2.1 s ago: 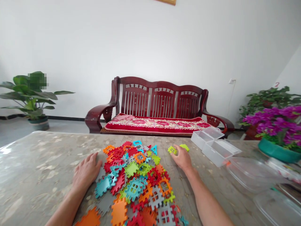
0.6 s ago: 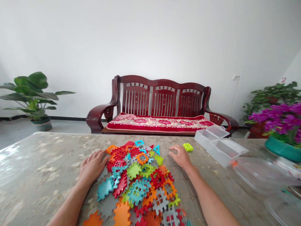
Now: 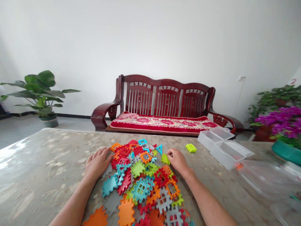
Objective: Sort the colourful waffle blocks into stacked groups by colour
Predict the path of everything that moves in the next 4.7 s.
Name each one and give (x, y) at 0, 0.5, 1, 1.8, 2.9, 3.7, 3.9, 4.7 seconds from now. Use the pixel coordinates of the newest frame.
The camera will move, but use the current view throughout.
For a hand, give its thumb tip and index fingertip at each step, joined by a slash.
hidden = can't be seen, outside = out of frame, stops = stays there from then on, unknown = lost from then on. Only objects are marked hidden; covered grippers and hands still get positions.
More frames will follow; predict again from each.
lime green waffle block: (166, 159) (173, 156) (176, 148) (169, 151) (177, 146) (191, 147) stops
solid orange waffle block: (167, 170) (167, 170) (167, 170) (167, 170) (167, 170) (167, 170) (167, 170) (166, 162)
right hand: (170, 156)/(167, 156) (173, 156)/(172, 153) (180, 146)/(177, 143) (169, 155)/(171, 149) (178, 149)/(181, 141) (192, 148)/(197, 143) (190, 147)/(191, 142) (168, 171)/(167, 165)

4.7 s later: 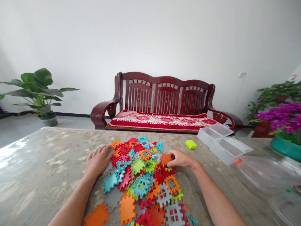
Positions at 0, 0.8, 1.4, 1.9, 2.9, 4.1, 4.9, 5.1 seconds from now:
solid orange waffle block: (166, 159) (178, 148) (174, 150) (170, 152) stops
lime green open waffle block: hidden (170, 151) (169, 151) (191, 143) stops
green waffle block: (151, 166) (151, 166) (151, 166) (151, 166) (151, 166) (150, 165) (177, 145) (180, 145)
right hand: (168, 167)/(167, 161) (179, 148)/(180, 145) (171, 156)/(171, 145) (193, 144)/(197, 138) (184, 144)/(182, 139) (155, 167)/(152, 159) (182, 147)/(179, 142) (186, 152)/(182, 145)

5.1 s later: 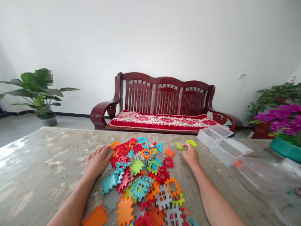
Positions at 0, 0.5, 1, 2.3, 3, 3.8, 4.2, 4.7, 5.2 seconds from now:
green window waffle block: (154, 166) (154, 166) (154, 166) (175, 150) (177, 148) (182, 145) stops
right hand: (186, 153)/(182, 146) (183, 150)/(178, 148) (157, 163)/(156, 158) (176, 155)/(172, 147) (178, 150)/(176, 145) (181, 147)/(183, 142) (178, 147)/(177, 146) (167, 157)/(166, 148) (172, 154)/(170, 145)

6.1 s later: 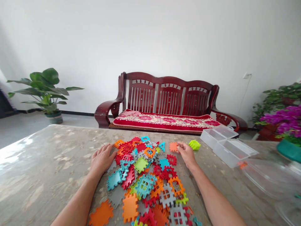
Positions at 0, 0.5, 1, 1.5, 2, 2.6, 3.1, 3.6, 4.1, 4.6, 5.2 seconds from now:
red window waffle block: (172, 160) (172, 159) (174, 154) (174, 150) (200, 153) (201, 155) (202, 156) (202, 156) (202, 156) (202, 156) hidden
red open waffle block: hidden hidden hidden hidden (170, 172) (170, 172) (170, 172) (170, 170) (184, 152) (186, 159) (201, 153)
right hand: (177, 146)/(175, 143) (172, 163)/(168, 151) (175, 160)/(170, 152) (174, 155)/(173, 146) (198, 154)/(198, 148) (199, 156)/(202, 151) (199, 153)/(201, 148) (172, 172)/(171, 167) (185, 156)/(185, 154) (185, 163)/(183, 153) (199, 152)/(205, 149)

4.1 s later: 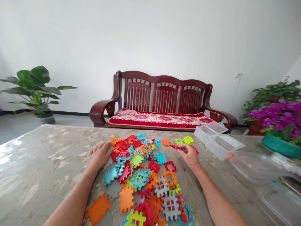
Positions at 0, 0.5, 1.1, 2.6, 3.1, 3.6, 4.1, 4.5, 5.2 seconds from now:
red open waffle block: (178, 148) (180, 154) (194, 149) (194, 150) (194, 150) (194, 150) (194, 150) hidden hidden
red open waffle block: (170, 166) (170, 166) (170, 166) (174, 166) (177, 159) (179, 156) (177, 155) (193, 148) (193, 149)
right hand: (179, 151)/(178, 149) (179, 158)/(177, 149) (192, 148)/(198, 144) (175, 165)/(170, 159) (180, 158)/(174, 157) (187, 159)/(180, 152) (178, 158)/(176, 150) (193, 147)/(197, 142) (191, 149)/(194, 149)

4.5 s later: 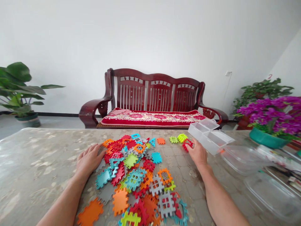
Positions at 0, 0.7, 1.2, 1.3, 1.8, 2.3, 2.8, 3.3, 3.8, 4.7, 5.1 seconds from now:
red window waffle block: (149, 166) (149, 166) (149, 166) (149, 166) (150, 165) (164, 149) (171, 152) (186, 144) (187, 145) (189, 146) (189, 148)
right hand: (187, 144)/(191, 139) (186, 146)/(189, 146) (165, 155)/(160, 149) (161, 161)/(153, 153) (155, 168)/(142, 161) (170, 150)/(161, 146) (170, 155)/(170, 146) (184, 144)/(188, 138) (184, 147)/(192, 139) (186, 147)/(191, 144) (183, 145)/(184, 140)

